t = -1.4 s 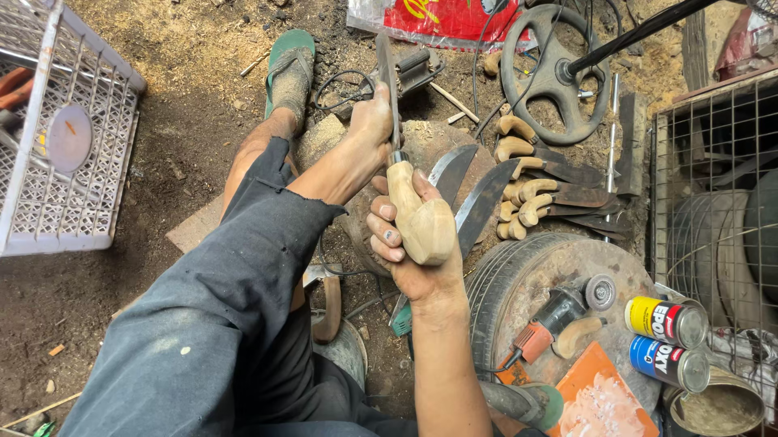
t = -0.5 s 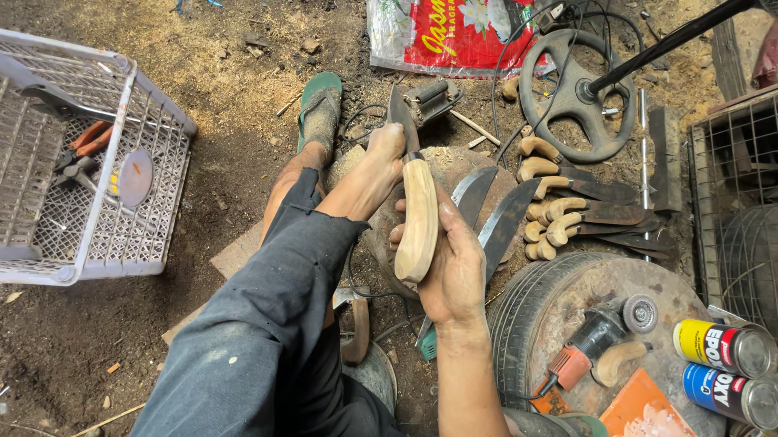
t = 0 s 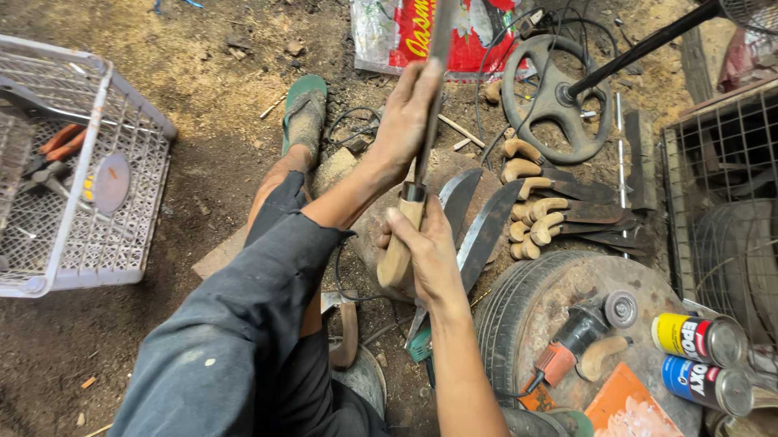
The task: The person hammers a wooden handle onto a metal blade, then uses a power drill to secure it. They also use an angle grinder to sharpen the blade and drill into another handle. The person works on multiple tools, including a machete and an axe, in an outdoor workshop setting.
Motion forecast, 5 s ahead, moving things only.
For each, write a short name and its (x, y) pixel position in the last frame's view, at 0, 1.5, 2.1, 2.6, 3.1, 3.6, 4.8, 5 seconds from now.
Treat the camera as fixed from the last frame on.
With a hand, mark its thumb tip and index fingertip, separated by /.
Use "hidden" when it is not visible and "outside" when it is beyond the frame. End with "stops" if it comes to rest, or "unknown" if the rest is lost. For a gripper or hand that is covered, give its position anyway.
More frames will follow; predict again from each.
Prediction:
curved steel machete blade: (434, 85) (465, 83) (406, 101) (400, 135) (406, 131) (412, 136) (430, 181) (419, 180)
pale wooden handle with metal ferrule: (401, 237) (408, 245) (394, 283) (403, 272) (385, 280) (404, 287) (503, 272) (451, 242)
left hand: (431, 71)/(440, 84) (463, 88)/(479, 95) (411, 75)/(424, 89) (407, 84)/(420, 97) (424, 89)/(428, 103) (424, 123)/(425, 138) (441, 193)/(432, 164) (478, 236)/(498, 212)
right hand: (392, 213)/(402, 203) (399, 223)/(410, 224) (385, 274)/(388, 267) (395, 251)/(393, 251) (379, 260)/(377, 256) (404, 256)/(400, 258) (468, 278)/(484, 246) (451, 273)/(471, 214)

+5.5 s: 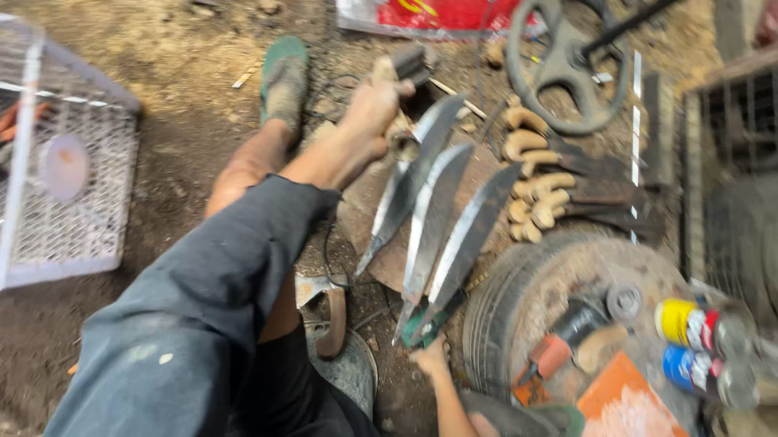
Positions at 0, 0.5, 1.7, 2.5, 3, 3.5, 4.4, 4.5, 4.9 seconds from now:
pale wooden handle with metal ferrule: (391, 103) (419, 105) (360, 122) (356, 111) (365, 120) (373, 125) (374, 116) (378, 114) (375, 104)
green power drill: (423, 327) (418, 326) (462, 278) (406, 276) (393, 281) (399, 280) (419, 277) (424, 277) (432, 283)
left hand: (409, 84)/(399, 73) (406, 122)/(418, 70) (339, 101)/(363, 108) (367, 78)/(367, 84) (382, 94)/(381, 97) (385, 100)/(383, 105) (377, 76)/(381, 93) (375, 78)/(380, 91) (391, 82)/(363, 69)
right hand: (412, 354)/(447, 331) (413, 345)/(441, 327) (422, 315)/(448, 274) (380, 323)/(394, 306) (369, 327)/(397, 293) (375, 321)/(401, 301) (377, 319)/(392, 283) (379, 317)/(392, 281) (394, 323)/(403, 299)

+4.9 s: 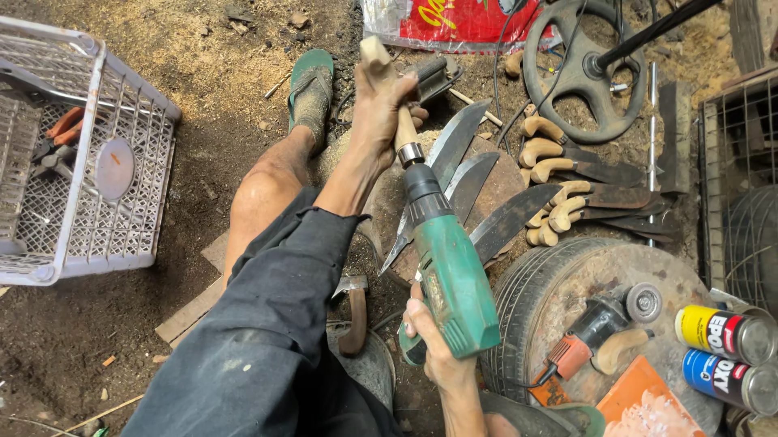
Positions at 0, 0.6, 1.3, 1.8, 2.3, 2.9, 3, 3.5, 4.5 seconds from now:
curved steel machete blade: (447, 155) (447, 155) (447, 155) (447, 155) (447, 155) (447, 155) (447, 155) (447, 155) (429, 166)
pale wooden handle with metal ferrule: (391, 100) (387, 92) (395, 98) (397, 106) (412, 112) (431, 121) (428, 122) (402, 189) (392, 186)
green power drill: (449, 267) (426, 258) (427, 265) (416, 269) (502, 277) (482, 287) (471, 291) (452, 303) (449, 333)
left hand: (407, 77)/(380, 66) (408, 88)/(390, 71) (408, 100)/(379, 57) (409, 106)/(391, 76) (377, 55)/(372, 48) (424, 129)/(423, 103) (425, 141)/(426, 115) (396, 196)/(410, 158) (395, 203)/(402, 165)
right hand: (412, 304)/(420, 282) (396, 297)/(401, 285) (396, 306)/(403, 290) (394, 303)/(401, 293) (469, 303)/(479, 294) (470, 316)/(503, 291) (462, 321)/(492, 293) (445, 334)/(468, 308) (421, 201)/(428, 194)

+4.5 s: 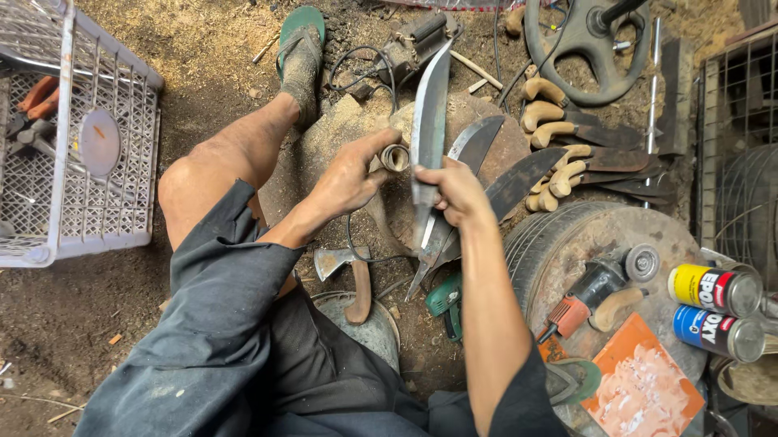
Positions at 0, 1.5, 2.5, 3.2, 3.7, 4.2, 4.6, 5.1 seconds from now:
curved steel machete blade: (428, 136) (685, 110) (576, 55) outside (391, 0) (379, 25) (378, 26) (369, 38)
pale wooden handle with metal ferrule: (389, 158) (448, 190) (469, 144) (432, 156) (411, 186) (411, 189) (418, 189) (403, 174)
left hand: (392, 175)/(400, 135) (453, 212)/(457, 175) (466, 172)/(476, 125) (482, 24)/(482, 14) outside/(415, 10) outside/(400, 30) (370, 2)/(396, 36) (351, 10)/(391, 35)
right hand: (419, 174)/(426, 166) (511, 165)/(521, 151) (503, 122)/(510, 99) (413, 166)/(437, 126) (420, 178)/(387, 187) (421, 169)/(387, 183) (428, 171)/(392, 182) (420, 163)/(386, 167)

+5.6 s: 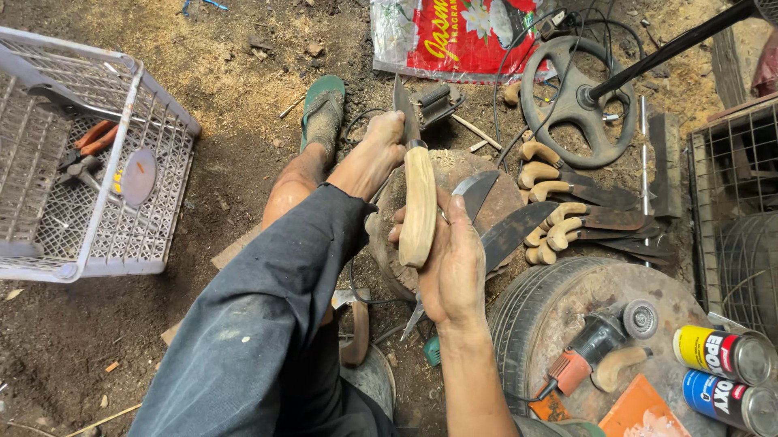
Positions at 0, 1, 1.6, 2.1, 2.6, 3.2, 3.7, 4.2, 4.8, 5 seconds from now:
curved steel machete blade: (405, 112) (488, 117) (424, 82) (422, 96) (442, 84) (486, 101) hidden hidden (565, 102) (550, 97)
pale wooden handle with metal ferrule: (418, 206) (435, 222) (419, 234) (432, 233) (432, 256) (415, 267) (421, 238) (426, 211) (424, 226) (429, 224)
small hatchet with wooden handle: (357, 320) (357, 320) (357, 320) (357, 320) (357, 320) (357, 320) (357, 320) (356, 308) (362, 349) (388, 340)
left hand: (403, 112)/(408, 113) (528, 64)/(503, 13) (413, 50)/(436, 79) (420, 94)/(433, 99) (433, 26)/(449, 49) (492, 35)/(524, 37) unknown
right hand: (463, 199)/(419, 182) (408, 212)/(422, 220) (453, 201)/(409, 190) (462, 212)/(415, 197) (454, 218)/(408, 219) (449, 233)/(397, 224) (441, 235)/(435, 221) (353, 332)/(365, 297) (353, 347)/(344, 335) (388, 354)/(367, 326)

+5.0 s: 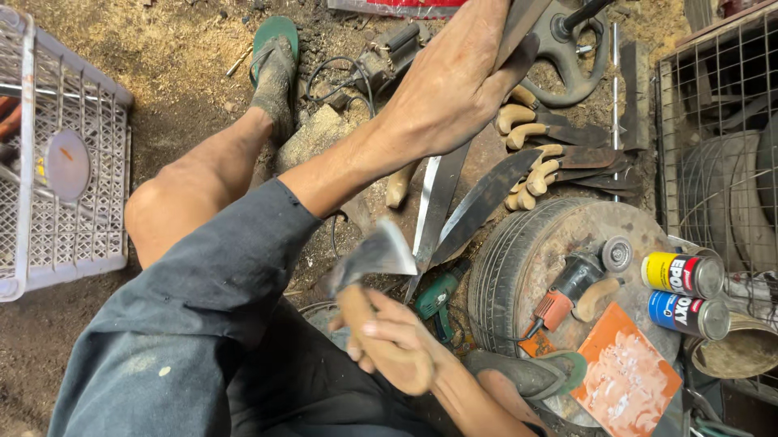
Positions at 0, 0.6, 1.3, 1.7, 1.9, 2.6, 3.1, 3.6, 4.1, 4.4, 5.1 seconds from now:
curved steel machete blade: (520, 24) (552, 30) (473, 3) (400, 30) (396, 30) (391, 77) (449, 40) (457, 73) (458, 43) (469, 20) (378, 64)
pale wooden handle with metal ferrule: (399, 186) (395, 186) (388, 173) (414, 185) (415, 206) (423, 220) (414, 220) (424, 176) (400, 191) (399, 164) (414, 184)
small hatchet with wooden handle: (371, 310) (475, 224) (426, 196) (462, 189) stops
left hand: (525, 59)/outside (511, 95)/outside (482, 30)/outside outside outside (380, 48)/(395, 60) (484, 3)/outside (482, 11)/outside (458, 65)/outside (477, 65)/outside (372, 55)/(385, 62)
right hand: (372, 324)/(348, 298) (453, 170)/(475, 153) (411, 198)/(430, 201) (393, 192)/(418, 148) (410, 197)/(401, 164) (460, 205)/(409, 182) (385, 209)/(400, 205) (394, 161)/(411, 157) (377, 167)/(397, 159) (375, 167)/(391, 164) (446, 154)/(389, 149)

